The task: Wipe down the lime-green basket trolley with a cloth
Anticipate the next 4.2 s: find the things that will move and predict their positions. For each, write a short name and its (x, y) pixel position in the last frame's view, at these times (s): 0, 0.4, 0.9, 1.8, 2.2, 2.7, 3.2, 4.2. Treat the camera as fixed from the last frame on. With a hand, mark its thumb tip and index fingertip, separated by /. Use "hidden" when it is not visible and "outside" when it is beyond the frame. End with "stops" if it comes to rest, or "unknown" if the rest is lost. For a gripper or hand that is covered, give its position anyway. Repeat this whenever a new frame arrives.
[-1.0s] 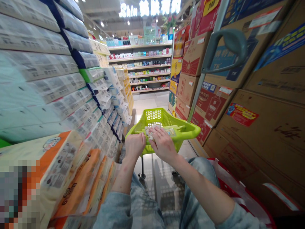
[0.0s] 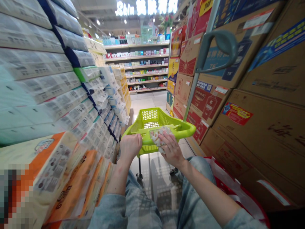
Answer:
white patterned cloth: (160, 137) (181, 127) (159, 131) (166, 127) (173, 133) (186, 132) (184, 129) (173, 125)
left hand: (140, 134)/(137, 141) (143, 136)/(140, 143) (145, 138)/(143, 145) (144, 138)/(142, 146) (143, 137)/(141, 146) (144, 139)/(140, 146) (143, 139)/(140, 147) (146, 137)/(144, 144)
right hand: (163, 149)/(161, 148) (182, 126)/(182, 127) (154, 133)/(155, 132) (164, 122)/(164, 129) (175, 131)/(174, 131) (187, 133)/(185, 129) (185, 124)/(184, 126) (166, 129)/(165, 125)

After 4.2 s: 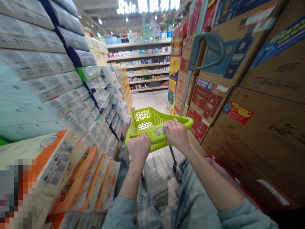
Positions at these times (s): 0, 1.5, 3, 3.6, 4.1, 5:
lime-green basket trolley: (152, 129) (145, 130) (144, 133) (144, 134) (142, 137) (149, 133)
white patterned cloth: (172, 123) (148, 129) (144, 139) (140, 149) (143, 153) (144, 150)
left hand: (145, 135)/(143, 142) (143, 140)/(136, 127) (124, 141)/(127, 128) (130, 137)/(132, 127) (132, 141)/(136, 130) (122, 139)/(133, 128)
right hand: (165, 127)/(165, 124) (144, 140)/(144, 141) (142, 156)/(135, 150) (136, 157)/(135, 145) (137, 158)/(142, 152) (142, 155)/(147, 151)

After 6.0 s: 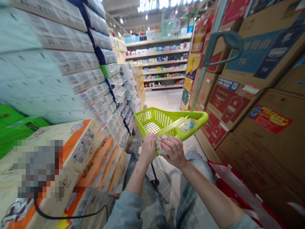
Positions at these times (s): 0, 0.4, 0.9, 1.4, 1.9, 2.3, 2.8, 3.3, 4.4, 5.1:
white patterned cloth: (162, 145) (170, 144) (171, 144) (169, 141) (164, 137) (171, 136) (188, 136) (193, 125) (194, 132) (188, 133)
left hand: (155, 136)/(160, 141) (163, 138)/(166, 144) (162, 137)/(164, 131) (158, 134)/(162, 134) (161, 134)/(164, 136) (166, 136)/(168, 140) (174, 138)/(176, 139) (179, 141)/(180, 139) (183, 143)/(183, 136) (174, 141)/(172, 133)
right hand: (162, 152)/(160, 144) (169, 139)/(172, 143) (167, 135)/(173, 143) (165, 145)/(169, 143) (162, 138)/(167, 139) (170, 139)/(172, 139) (194, 135)/(190, 139) (197, 123)/(191, 125) (197, 130)/(195, 134) (188, 132)/(189, 130)

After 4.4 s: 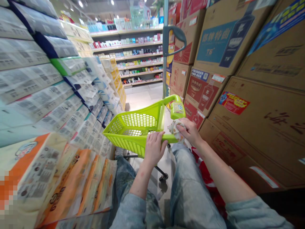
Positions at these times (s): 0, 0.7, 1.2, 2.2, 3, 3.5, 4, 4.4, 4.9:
lime-green basket trolley: (143, 130) (144, 128) (142, 129) (143, 132) (146, 139) (141, 143) (140, 146) (138, 144) (139, 141)
white patterned cloth: (175, 128) (170, 130) (163, 128) (165, 128) (179, 130) (164, 122) (162, 120) (157, 116) (153, 114)
left hand: (166, 141)/(165, 133) (158, 139)/(154, 132) (159, 137)/(155, 131) (163, 140)/(162, 130) (169, 144)/(169, 140) (166, 144)/(163, 145) (168, 145)/(165, 144) (168, 144)/(164, 143) (167, 144)/(164, 141)
right hand: (178, 126)/(177, 129) (169, 129)/(171, 126) (162, 125)/(165, 128) (165, 127)/(169, 128) (179, 125)/(181, 130) (164, 119)/(165, 115) (162, 120)/(163, 116) (156, 114)/(157, 111) (150, 109)/(151, 107)

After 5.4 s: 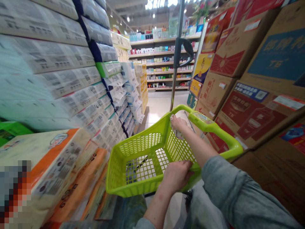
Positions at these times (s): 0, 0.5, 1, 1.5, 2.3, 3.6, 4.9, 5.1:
lime-green basket trolley: (158, 158) (158, 160) (160, 164) (159, 165) (158, 160) (161, 162) (160, 165) (160, 167)
white patterned cloth: (175, 126) (182, 132) (191, 142) (190, 142) (178, 130) (178, 127) (187, 137) (189, 139)
left hand: (193, 174)/(189, 170) (193, 176)/(189, 169) (192, 178)/(187, 174) (192, 179)/(186, 175) (193, 175)/(186, 173) (197, 183)/(191, 179) (199, 186)/(191, 180) (198, 186)/(191, 180)
right hand: (172, 120)/(174, 118) (179, 129)/(183, 123) (188, 143)/(192, 133) (188, 140)/(191, 135) (175, 123)/(178, 120) (173, 119)/(175, 120) unknown

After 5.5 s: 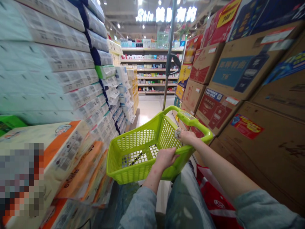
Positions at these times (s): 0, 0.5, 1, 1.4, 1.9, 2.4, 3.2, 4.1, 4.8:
lime-green basket trolley: (152, 149) (153, 148) (153, 147) (152, 146) (151, 144) stops
white patterned cloth: (178, 134) (179, 133) (180, 133) (184, 127) (172, 143) (180, 139) (184, 136) (181, 138) (168, 146)
left hand: (178, 156)/(174, 154) (177, 156)/(173, 153) (167, 157)/(164, 150) (161, 157)/(156, 156) (162, 154)/(157, 153) stops
right hand: (178, 138)/(180, 134) (180, 133)/(181, 135) (183, 133)/(182, 134) (188, 130)/(185, 124) (172, 147)/(170, 141) (184, 143)/(179, 139) (184, 142)/(184, 135) (183, 144)/(179, 135) (169, 150)/(165, 142)

